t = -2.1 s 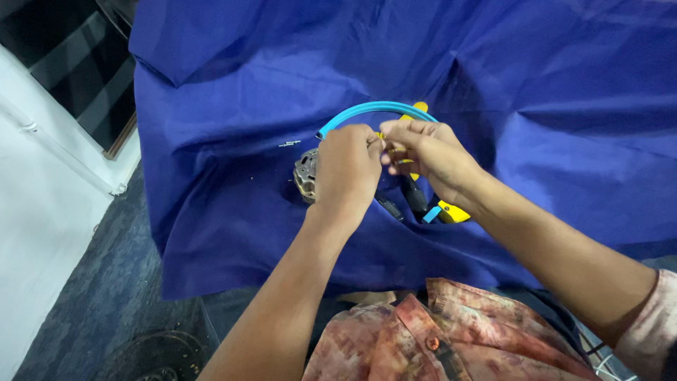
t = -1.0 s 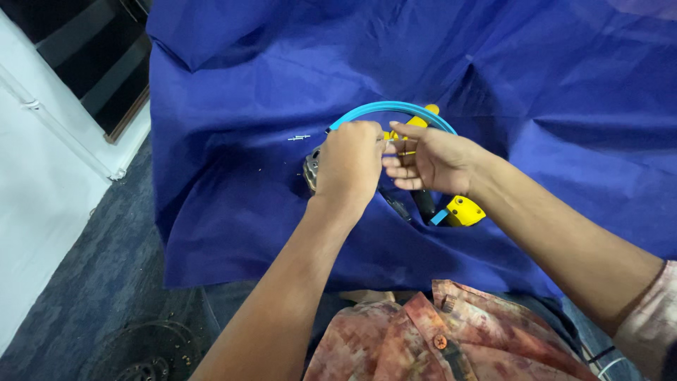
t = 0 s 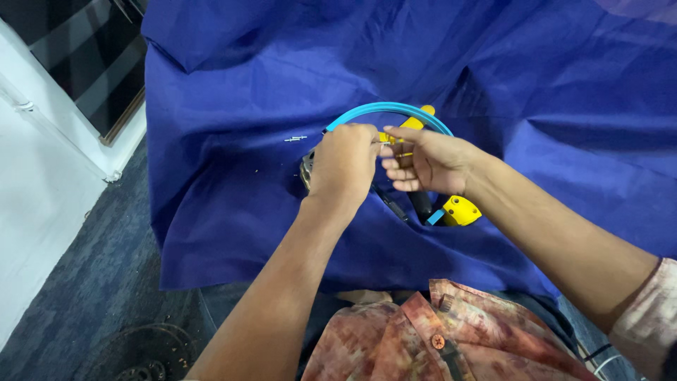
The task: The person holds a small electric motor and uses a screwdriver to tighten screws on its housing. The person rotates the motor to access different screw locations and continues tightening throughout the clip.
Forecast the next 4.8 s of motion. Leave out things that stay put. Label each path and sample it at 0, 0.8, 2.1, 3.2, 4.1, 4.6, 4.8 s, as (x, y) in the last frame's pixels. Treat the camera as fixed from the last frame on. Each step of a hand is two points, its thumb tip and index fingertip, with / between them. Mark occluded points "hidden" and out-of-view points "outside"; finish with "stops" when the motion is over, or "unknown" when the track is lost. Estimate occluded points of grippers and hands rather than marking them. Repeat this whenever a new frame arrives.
long thin silver screw: (382, 143) (381, 149) (366, 156) stops
left hand: (378, 141)/(374, 145) (374, 147)/(367, 151) (362, 154)/(357, 162) (362, 154)/(356, 153) (365, 158)/(362, 156) (364, 159)/(360, 162) (365, 160)/(360, 161)
right hand: (387, 132)/(387, 152) (391, 142)/(383, 150) (371, 149)/(364, 154) (373, 147)/(370, 142) (375, 142)/(372, 163) (374, 143)/(372, 168) (372, 153)/(370, 167)

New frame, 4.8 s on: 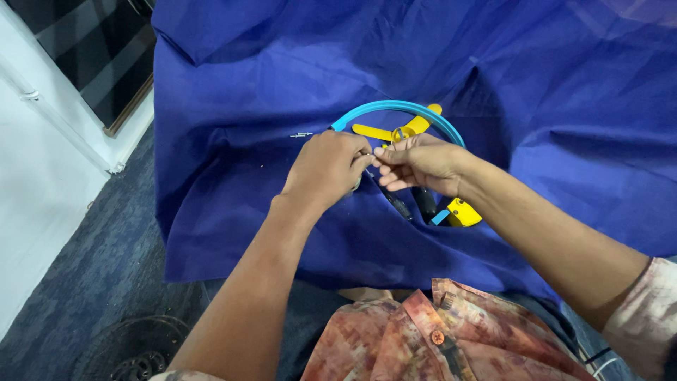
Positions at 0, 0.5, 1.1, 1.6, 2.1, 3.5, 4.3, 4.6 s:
long thin silver screw: (374, 155) (374, 155) (374, 155) (372, 150) (381, 142) (348, 157) (351, 168) (342, 176)
left hand: (371, 157)/(366, 158) (367, 153)/(365, 157) (368, 155)/(365, 157) (363, 151)/(356, 156) (312, 126)/(304, 129) (315, 159)/(314, 173) (327, 185)/(321, 169) (321, 183)/(320, 170)
right hand: (379, 150)/(376, 165) (378, 149)/(375, 164) (378, 147)/(377, 163) (384, 139)/(373, 146) (387, 135)/(385, 149) (353, 153)/(350, 162) (356, 170)/(351, 157) (346, 175)/(349, 171)

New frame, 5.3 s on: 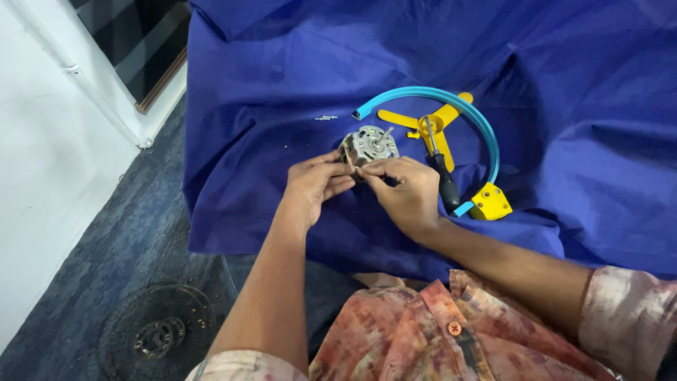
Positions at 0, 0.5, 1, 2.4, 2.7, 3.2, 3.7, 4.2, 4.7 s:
small metal electric motor: (369, 151) (369, 150) (372, 145) (376, 138) stops
long thin silver screw: (357, 169) (359, 161) (371, 148) (381, 139) stops
left hand: (350, 167)/(346, 154) (352, 162)/(347, 154) (359, 143)/(358, 151) (374, 153)/(373, 141) (382, 146)/(369, 142) (383, 148)/(366, 142) (386, 154)/(370, 148) (386, 153)/(371, 148) (393, 156)/(376, 147)
right hand: (367, 174)/(366, 168) (366, 164)/(367, 156) (379, 151)/(377, 139) (390, 140)/(386, 131) (389, 140)/(388, 126) (389, 142)/(386, 130) stops

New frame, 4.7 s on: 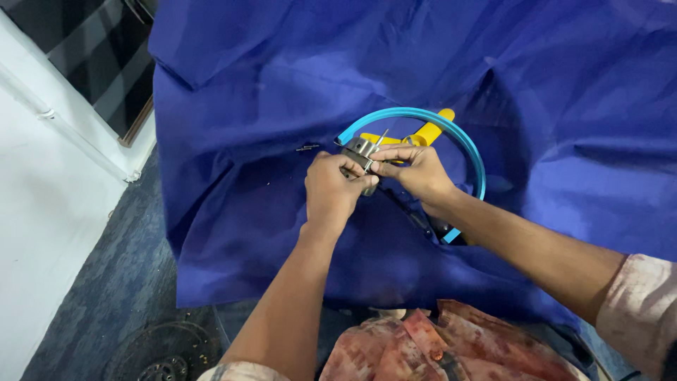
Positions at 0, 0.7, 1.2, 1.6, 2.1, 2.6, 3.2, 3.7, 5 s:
long thin silver screw: (367, 166) (366, 168) (356, 179) (357, 171) (357, 169) (360, 166) (358, 172) (357, 176) hidden
left hand: (377, 182)/(358, 175) (373, 181)/(359, 170) (349, 193)/(353, 187) (351, 184)/(349, 152) (345, 182)/(348, 166) (343, 182)/(351, 164) (350, 186)/(358, 181) (355, 191)/(353, 185) (342, 183)/(345, 173)
right hand: (375, 168)/(370, 158) (374, 171)/(370, 161) (363, 184)/(357, 172) (365, 170)/(358, 159) (365, 168)/(359, 158) (365, 167)/(359, 158) (366, 171)/(358, 161) (365, 176)/(357, 167) (359, 183)/(350, 169)

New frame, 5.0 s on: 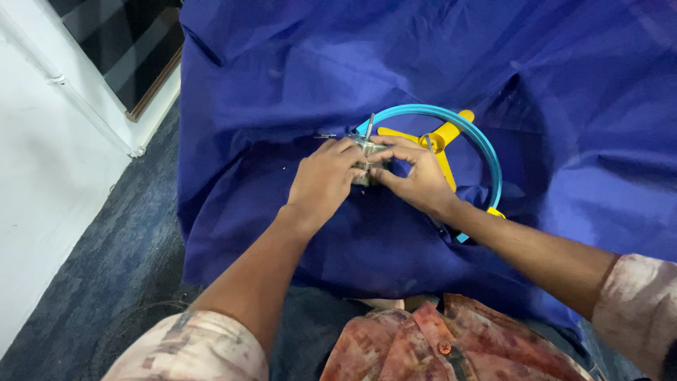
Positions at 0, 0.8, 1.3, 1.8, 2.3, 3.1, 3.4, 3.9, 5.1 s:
small metal electric motor: (367, 161) (373, 142) (392, 125) (387, 150) (367, 181) (361, 194) (360, 199) (372, 211) (366, 199)
long thin silver screw: hidden hidden hidden hidden (365, 140) (365, 140) (361, 141) (368, 140) (369, 181)
left hand: (358, 173)/(361, 164) (376, 143)/(368, 111) (391, 106)/(383, 108) (387, 167)/(373, 135) (368, 214)/(367, 154) (364, 215)/(356, 173) (363, 216)/(354, 176) (361, 229)/(375, 187) (367, 216)/(360, 177)
right hand: (374, 175)/(367, 160) (365, 171)/(375, 121) (412, 101)/(387, 111) (401, 137)/(383, 140) (380, 200)/(366, 160) (388, 145)/(384, 141) (373, 146)/(376, 139) (383, 149)/(370, 136) (378, 178)/(373, 181)

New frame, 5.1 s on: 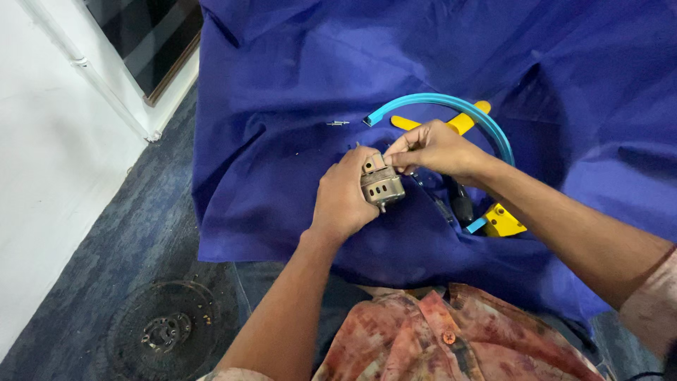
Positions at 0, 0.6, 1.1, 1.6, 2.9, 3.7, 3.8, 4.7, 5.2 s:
small metal electric motor: (380, 180) (376, 153) (342, 132) (355, 142) (381, 163) (389, 173) stops
long thin silver screw: (384, 162) hidden hidden hidden (396, 151) (401, 168) stops
left hand: (380, 198)/(375, 158) (386, 178)/(375, 121) (351, 165)/(342, 105) (360, 166)/(357, 120) (394, 176)/(370, 141) (395, 194)/(387, 153) (395, 198)/(386, 154) (393, 193)/(385, 153) (392, 199)/(385, 154)
right hand: (392, 160)/(386, 163) (387, 166)/(375, 132) (350, 151)/(348, 104) (360, 167)/(361, 119) (403, 153)/(399, 145) (406, 172)/(405, 167) stops

